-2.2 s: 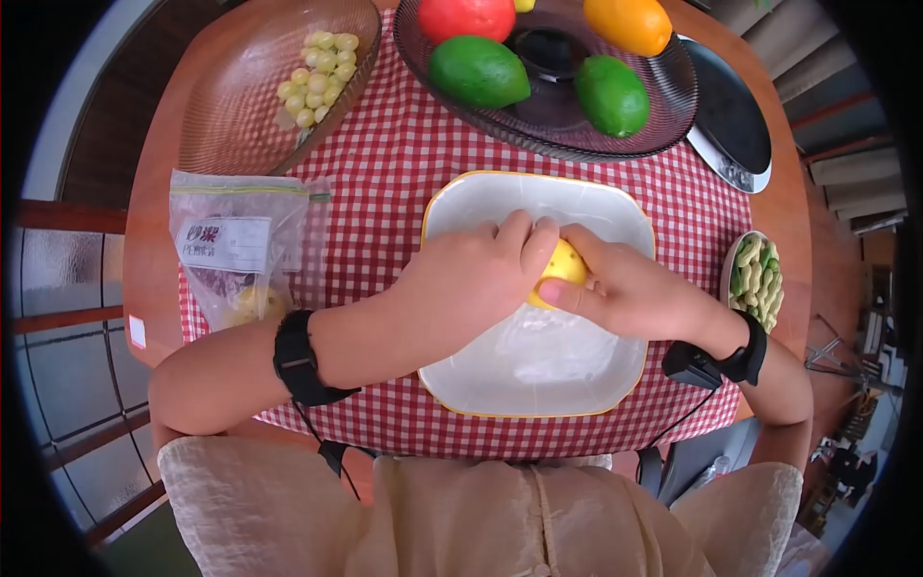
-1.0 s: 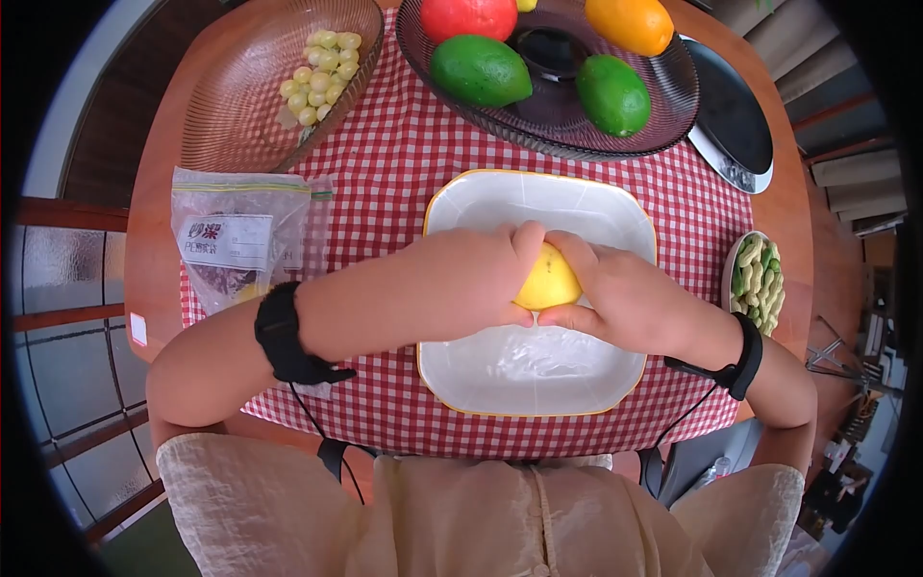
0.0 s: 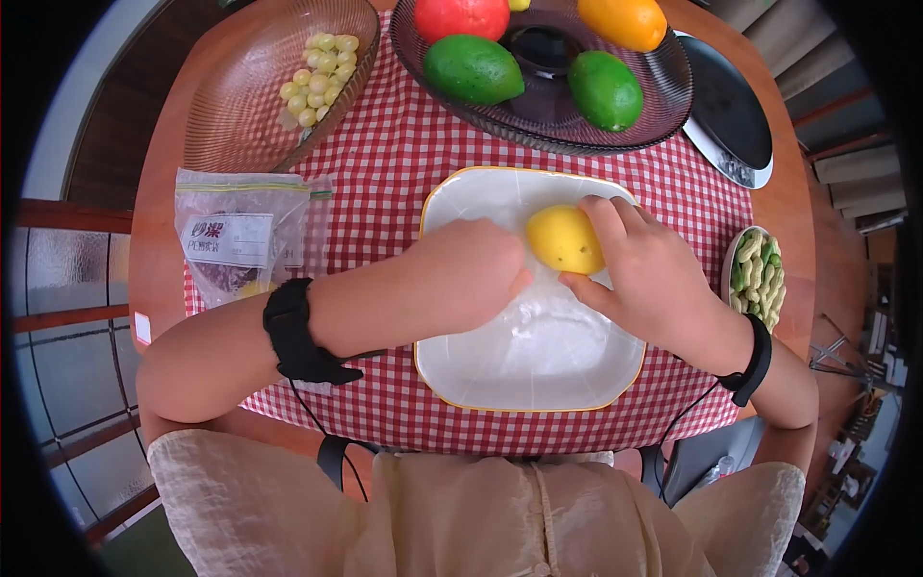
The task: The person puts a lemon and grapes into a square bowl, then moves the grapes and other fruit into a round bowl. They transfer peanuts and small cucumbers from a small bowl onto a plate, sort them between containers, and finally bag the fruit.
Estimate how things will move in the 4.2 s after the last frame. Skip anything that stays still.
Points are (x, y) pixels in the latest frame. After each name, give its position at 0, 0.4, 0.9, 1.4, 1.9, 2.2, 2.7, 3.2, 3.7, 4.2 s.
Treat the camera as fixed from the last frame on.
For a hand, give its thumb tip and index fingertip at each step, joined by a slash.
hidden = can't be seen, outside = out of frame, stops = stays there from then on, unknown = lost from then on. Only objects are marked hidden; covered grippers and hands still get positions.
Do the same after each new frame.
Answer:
yellow lemon: (564, 239) (567, 243) (571, 250) (582, 255) (558, 247) (547, 256) (546, 262) (561, 259) (581, 245) (569, 256)
left hand: (522, 281)/(492, 273) (580, 307)/(575, 350) (545, 245)/(552, 205) (554, 309)/(595, 233) (553, 227)/(547, 195) (531, 220)/(536, 215) (534, 233)/(531, 225) (515, 228)/(509, 218) (575, 272)/(583, 308) (489, 226)/(487, 227)
right hand: (577, 277)/(594, 216) (578, 278)/(579, 205) (556, 301)/(557, 218) (599, 182)/(555, 232) (565, 252)/(553, 218) (573, 239)/(547, 229) (554, 289)/(542, 237) (557, 299)/(563, 232) (585, 282)/(589, 210) (572, 296)/(574, 225)

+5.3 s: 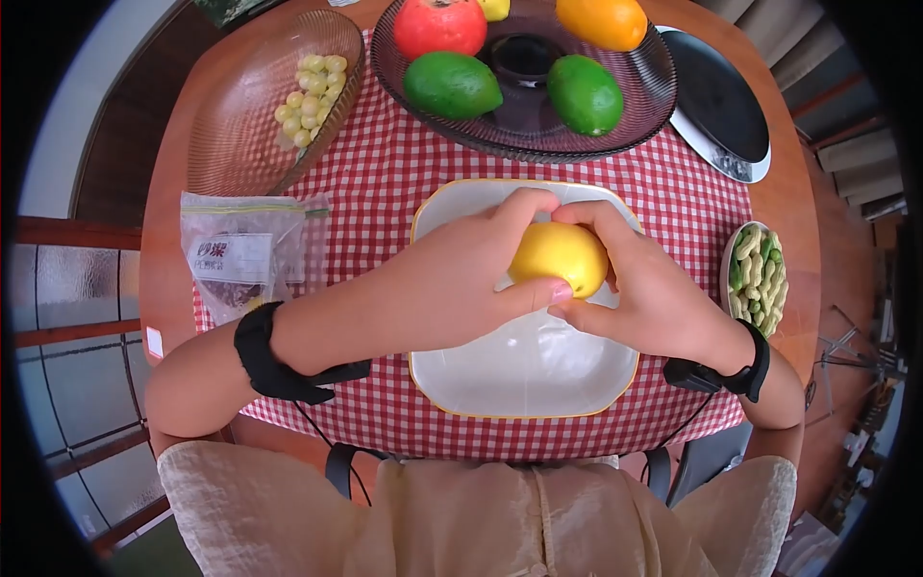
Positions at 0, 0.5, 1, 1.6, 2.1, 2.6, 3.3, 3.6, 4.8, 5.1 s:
yellow lemon: (558, 260) (447, 282) (425, 285) (434, 286) (420, 253) (426, 261) (425, 283) (422, 278) (567, 273) (559, 261)
labeled zip bag containing a lemon: (242, 263) (242, 263) (242, 263) (242, 263) (242, 263) (242, 263) (242, 263) (242, 263) (287, 289) (286, 287)
left hand: (550, 282)/(553, 204) (437, 334)/(453, 248) (426, 321)/(424, 249) (437, 329)/(429, 251) (403, 308)/(444, 266) (408, 301)/(444, 275) (420, 330)/(423, 246) (423, 327)/(415, 241) (216, 237)/(223, 223) (193, 215)/(213, 219)
right hand: (559, 311)/(564, 223) (600, 277)/(592, 227) (602, 253)/(595, 235) (601, 253)/(596, 245) (602, 255)/(594, 246) (600, 256)/(592, 244) (601, 258)/(592, 247) (601, 257)/(591, 247) (576, 320)/(574, 234) (561, 311)/(547, 213)

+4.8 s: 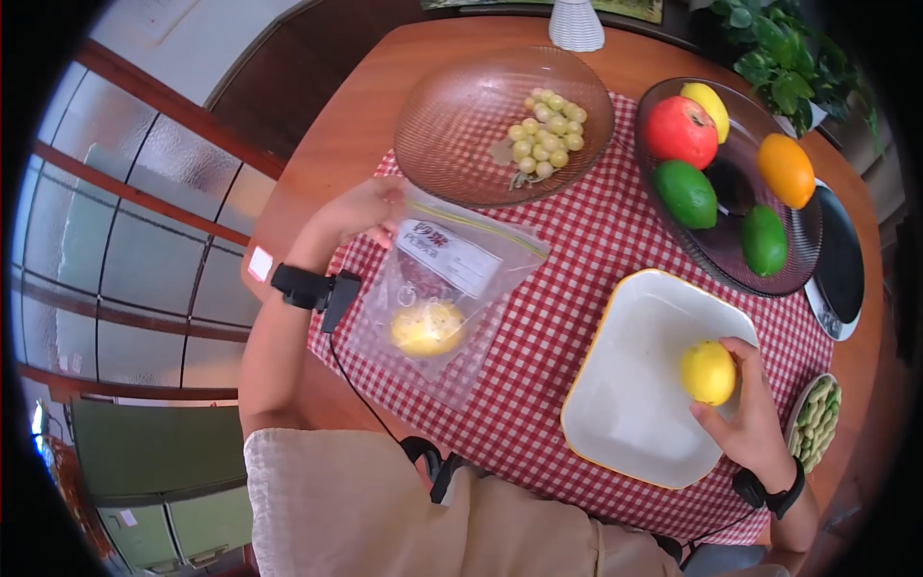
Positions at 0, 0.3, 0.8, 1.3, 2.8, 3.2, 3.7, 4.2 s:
yellow lemon: (708, 372) (714, 362) (574, 276) (513, 275) (704, 404) (666, 434) (648, 435) (646, 437)
clear zip bag with green seal: (459, 329) (459, 329) (459, 329) (438, 317) (601, 299) (587, 324) (600, 311) (604, 300)
labeled zip bag containing a lemon: (444, 286) (448, 285) (426, 271) (413, 267) (444, 263) stops
left hand: (405, 208)/(411, 198) (396, 178)/(405, 190) (386, 215)/(401, 218) (383, 213)/(397, 215) (653, 271)/(631, 273) (652, 268)/(623, 264) (637, 277)/(630, 250) (622, 259)/(635, 264)
right hand: (699, 409)/(725, 345) (704, 399)/(716, 323) (550, 293)/(551, 259) (486, 295)/(504, 286) (673, 473)/(697, 334) (636, 481)/(668, 359) (628, 470)/(651, 368) (624, 476)/(639, 370)

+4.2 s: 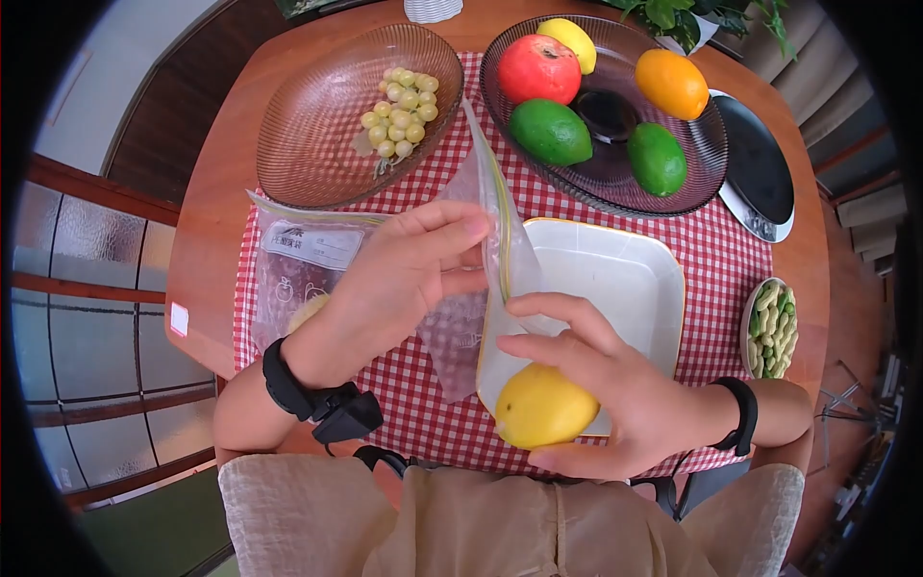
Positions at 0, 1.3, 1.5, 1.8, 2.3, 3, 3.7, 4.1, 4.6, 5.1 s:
yellow lemon: (547, 405) (605, 373) (618, 363) (653, 349) (667, 320) (524, 263) (526, 249) (529, 261) (457, 245) (426, 256)
clear zip bag with green seal: (473, 267) (535, 256) (551, 272) (534, 252) (551, 248) (498, 247) (504, 254) (493, 265) (499, 243) (480, 238)
left hand: (475, 220)/(494, 220) (547, 319)/(555, 307) (506, 281)/(510, 274) (427, 225)/(434, 219) (473, 243)/(486, 205) (477, 295)/(487, 234) (404, 217)/(413, 204) (402, 223)/(416, 215) (392, 231)/(421, 219) (397, 215)/(445, 213)
right hand: (539, 450)/(512, 336) (570, 330)/(556, 355) (590, 315)/(566, 342) (634, 300)/(608, 327) (721, 316)/(655, 265) (532, 298)/(515, 243) (541, 272)/(505, 152) (541, 276)/(506, 164) (475, 270)/(461, 186) (477, 194)/(450, 216)

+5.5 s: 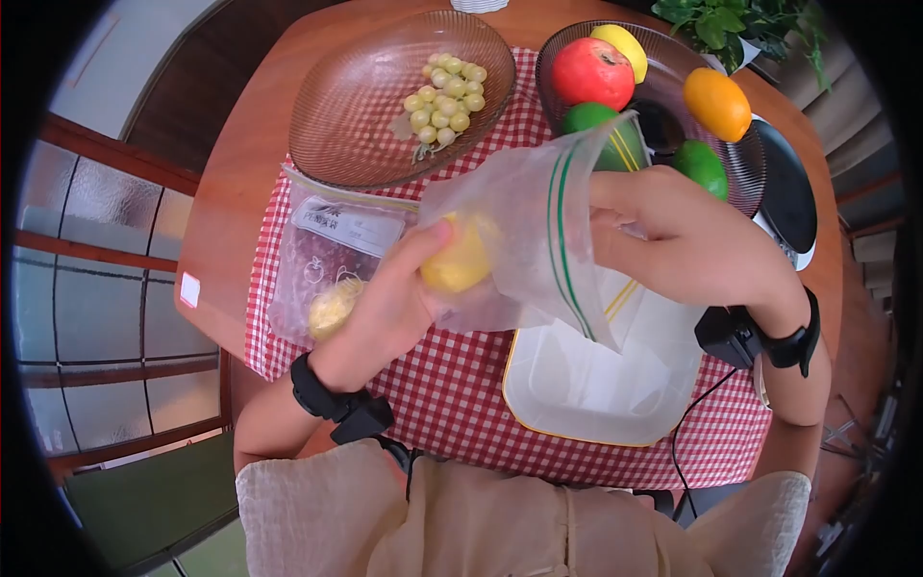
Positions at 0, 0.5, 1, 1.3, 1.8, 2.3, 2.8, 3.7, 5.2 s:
yellow lemon: (457, 252) (454, 252) (489, 268) (496, 264) (494, 273) (495, 283) (515, 293) (510, 299) (506, 300)
clear zip bag with green seal: (526, 238) (532, 233) (549, 264) (566, 262) (557, 270) (570, 275) (589, 306) (580, 312) (575, 306)
left hand: (443, 219)/(478, 213) (440, 218)/(476, 221) (495, 260)/(438, 191) (476, 245)/(500, 182) (611, 173)/(612, 173) (628, 150)/(626, 165) (665, 225)/(663, 227) (652, 246)/(646, 242) (637, 260)/(631, 253)
right hand: (578, 236)/(568, 234) (612, 395)/(610, 325) (644, 356)/(640, 347) (648, 366)/(639, 358) (631, 393)/(636, 381) (657, 371)/(681, 316) (669, 270)/(677, 297) (647, 287)/(654, 306) (624, 362)/(648, 381)

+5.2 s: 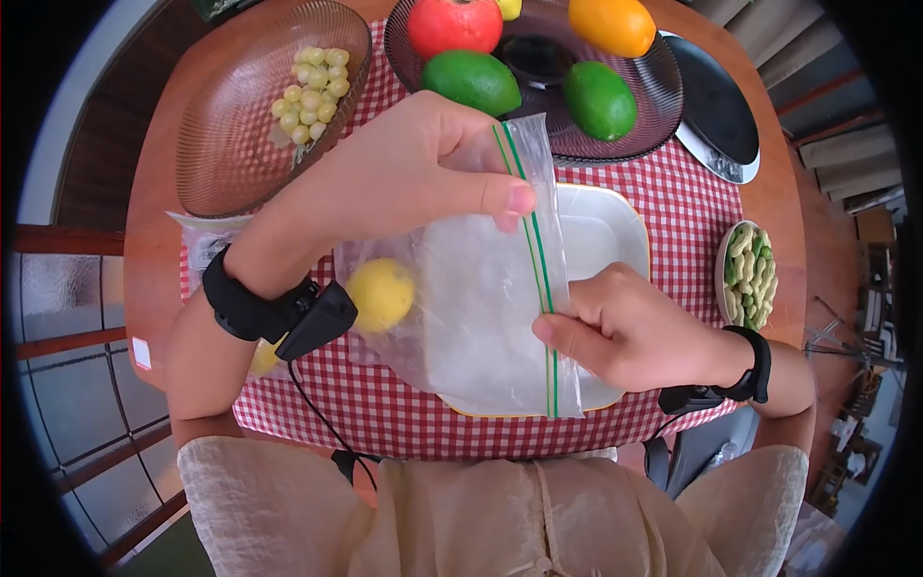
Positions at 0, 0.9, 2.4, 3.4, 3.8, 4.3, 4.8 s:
yellow lemon: (379, 294) (377, 294) (292, 322) (212, 315) (247, 321) (241, 318) (219, 315)
clear zip bag with green seal: (461, 281) (456, 282) (335, 240) (186, 255) (233, 260) (221, 262) (216, 257)
labeled zip bag containing a lemon: (228, 281) (228, 281) (231, 297) (152, 347) (184, 335) (199, 295) (167, 314)
left hand: (521, 212)/(516, 204) (523, 201)/(515, 198) (270, 282)/(217, 237) (167, 365)/(115, 330) (200, 346)/(156, 301) (251, 309)/(198, 265) (198, 102)/(194, 94)
right hand: (540, 332)/(579, 345) (529, 381)/(572, 385) (429, 254)/(412, 211) (172, 234)/(177, 255) (235, 211)/(232, 206) (229, 208)/(216, 185) (407, 391)/(358, 343)

